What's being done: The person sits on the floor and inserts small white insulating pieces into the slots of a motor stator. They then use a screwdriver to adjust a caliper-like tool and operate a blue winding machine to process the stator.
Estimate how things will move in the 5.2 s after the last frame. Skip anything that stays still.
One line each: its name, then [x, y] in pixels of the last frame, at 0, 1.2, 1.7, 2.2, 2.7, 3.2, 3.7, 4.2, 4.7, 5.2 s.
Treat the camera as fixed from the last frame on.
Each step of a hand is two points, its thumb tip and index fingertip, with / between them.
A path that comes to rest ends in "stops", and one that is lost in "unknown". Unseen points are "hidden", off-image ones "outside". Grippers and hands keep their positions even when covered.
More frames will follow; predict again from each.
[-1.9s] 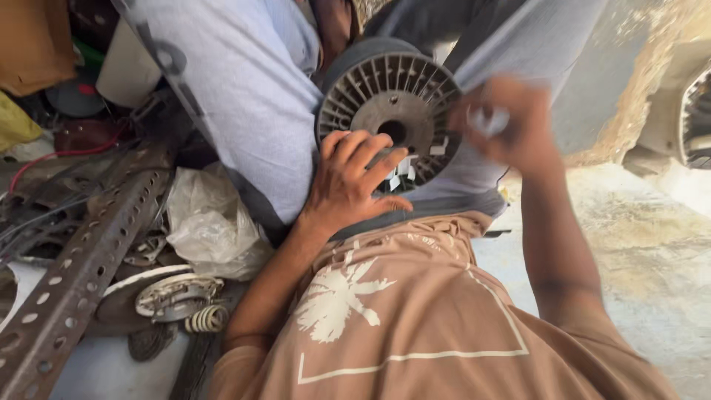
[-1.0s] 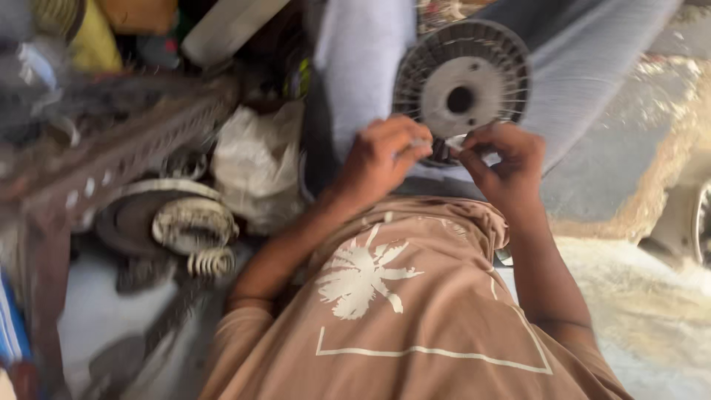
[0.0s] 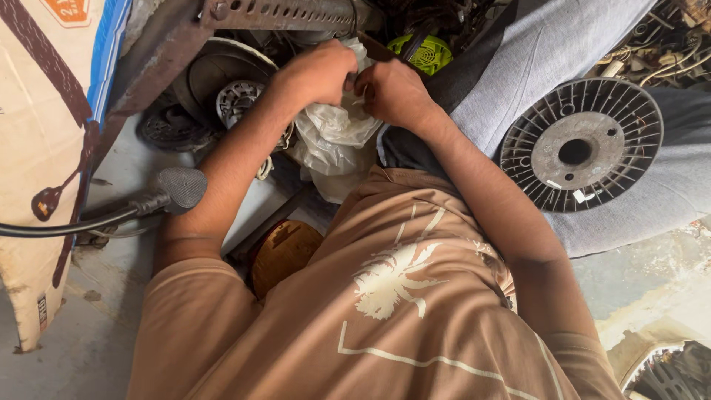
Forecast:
black ribbed plastic spool: [580, 146] [554, 135] [672, 23] outside outside outside outside stops
crumpled clear plastic bag: [339, 128] [371, 89] stops
left hand: [335, 99]/[343, 83] [387, 81]/[380, 74] [562, 0]/outside outside outside outside outside outside [507, 62]/[505, 57] [667, 21]/outside
right hand: [365, 106]/[359, 93] [622, 134]/[605, 131] outside [680, 215]/[650, 212] [674, 302]/[657, 291] [683, 291]/[670, 280] [676, 291]/[670, 281] [639, 258]/[645, 253] [644, 148]/[654, 147] outside

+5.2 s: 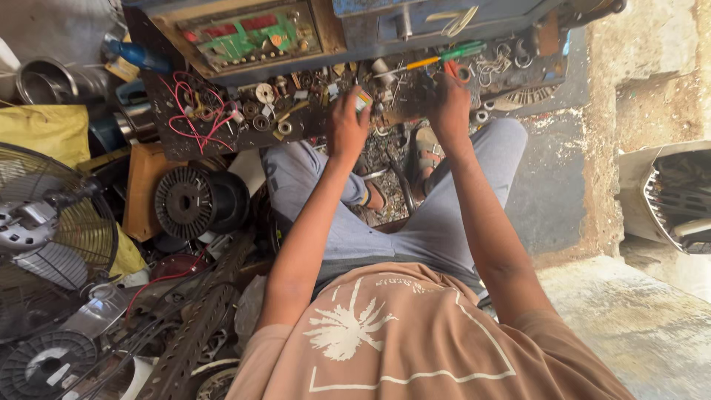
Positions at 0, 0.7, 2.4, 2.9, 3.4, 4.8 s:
triangular metal caliper-like jaw: hidden hidden hidden hidden [379, 28] [421, 122]
left hand: [369, 104]/[359, 87] [322, 192]/[317, 186] [253, 273]/[245, 266] [260, 270]/[254, 258] [351, 106]/[342, 82] [339, 92]/[326, 92]
right hand: [429, 88]/[432, 74] [440, 72]/[441, 59] [345, 26]/[338, 17] unknown

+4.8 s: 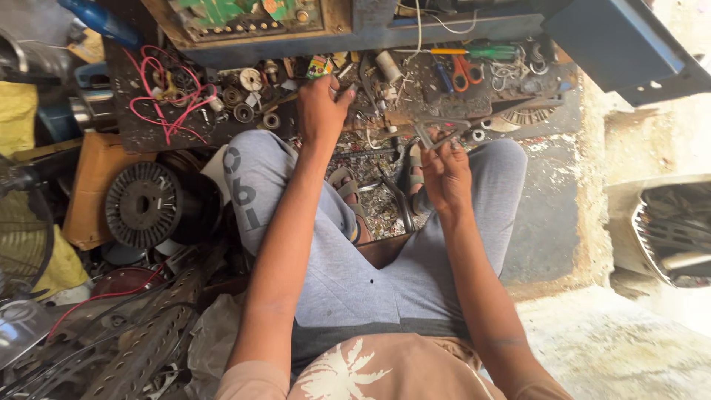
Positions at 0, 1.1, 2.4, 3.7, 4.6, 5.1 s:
green and yellow screwdriver: [461, 51] [461, 51] outside outside outside outside
triangular metal caliper-like jaw: [438, 132] [370, 180] [361, 296] [365, 304] stops
left hand: [352, 94]/[338, 93] [388, 180]/[375, 172] [369, 298]/[358, 297] [378, 305]/[365, 302] [358, 302]/[354, 307] [362, 307]/[358, 306]
right hand: [445, 143]/[439, 134] [494, 80]/[501, 54] [517, 352]/[520, 354] [525, 395]/[520, 396] [531, 382]/[518, 336] [522, 399]/[522, 368]

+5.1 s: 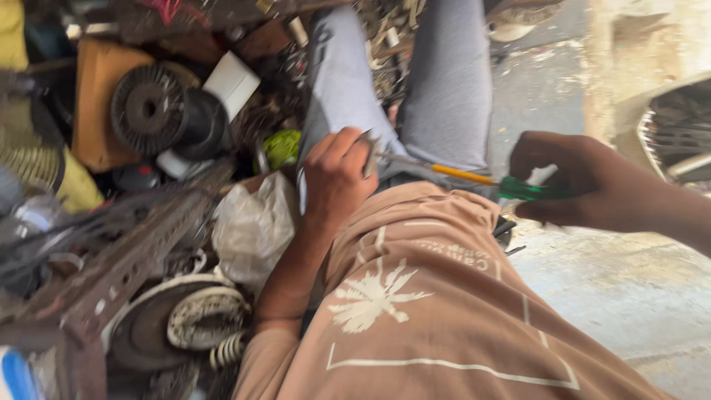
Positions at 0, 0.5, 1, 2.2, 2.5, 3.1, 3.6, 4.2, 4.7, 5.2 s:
green and yellow screwdriver: [475, 178] [460, 178] [471, 174] [468, 168] [468, 172] [461, 167] [457, 179] [469, 180] [455, 178] [454, 179]
triangular metal caliper-like jaw: [369, 153] [353, 155] [361, 143] [371, 156] [363, 149] [359, 146] [358, 144] [357, 141] stops
left hand: [368, 160]/[364, 153] [354, 153]/[350, 147] [364, 151]/[356, 146] [387, 153]/[381, 148] [373, 142]/[365, 146] [357, 144]/[354, 145] [362, 148]/[359, 144] [357, 148]/[353, 141] stops
right hand: [518, 207]/[517, 185] [497, 202]/[495, 172] [515, 206]/[502, 171] [514, 208]/[488, 171] [513, 215]/[487, 175] [512, 199]/[486, 170] [500, 208]/[476, 181] [512, 203]/[511, 175] [508, 215]/[478, 175] [494, 230]/[470, 185]

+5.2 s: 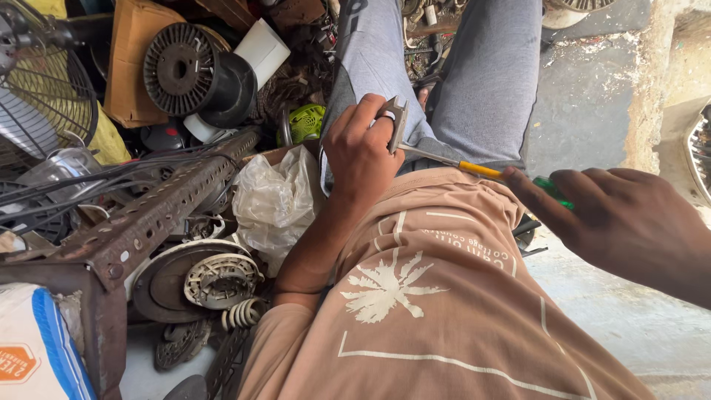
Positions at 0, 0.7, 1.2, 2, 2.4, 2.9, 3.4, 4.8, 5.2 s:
green and yellow screwdriver: [489, 172] [494, 180] [495, 179] [496, 168] [499, 173] [499, 171] [507, 116] [464, 113] [433, 61]
triangular metal caliper-like jaw: [394, 124] [387, 124] [390, 126] [391, 122] [395, 122] [401, 114] outside [406, 16] hidden
left hand: [389, 134]/[385, 131] [386, 126]/[380, 124] [391, 126]/[383, 125] [390, 129]/[385, 125] [396, 127]/[389, 125] [399, 114]/[395, 114] outside [410, 39]/[405, 12] outside
right hand: [527, 228]/[505, 179] [542, 190]/[527, 176] [539, 197]/[532, 179] [542, 206]/[537, 180] [534, 209]/[541, 184] [536, 204]/[533, 177] [528, 137]/[511, 140] [466, 133]/[460, 123] [439, 83]/[439, 80]

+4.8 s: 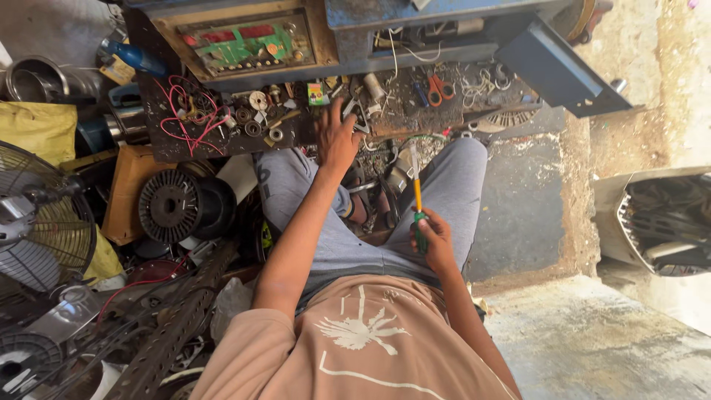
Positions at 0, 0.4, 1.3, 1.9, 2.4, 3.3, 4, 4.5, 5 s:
green and yellow screwdriver: [418, 200] [388, 148] [370, 218] [370, 221] [369, 222] [373, 218] [365, 215] [418, 108] [417, 49]
triangular metal caliper-like jaw: [337, 91] [338, 103] [316, 181] [314, 184] [300, 182] [308, 174] [290, 174] [306, 194] [328, 128]
left hand: [362, 134]/[354, 113] [338, 103]/[335, 102] [301, 171]/[319, 165] [301, 173]/[317, 167] [294, 170]/[302, 166] [294, 165]/[311, 158] [287, 164]/[293, 161] [327, 196]/[318, 187] [337, 130]/[335, 110]
right hand: [420, 221]/[415, 208] [394, 169]/[395, 163] [391, 245]/[380, 228] [395, 245]/[380, 231] [394, 249]/[386, 228] [410, 230]/[386, 224] [391, 240]/[384, 217] [425, 136]/[429, 115] [416, 61]/[427, 35]

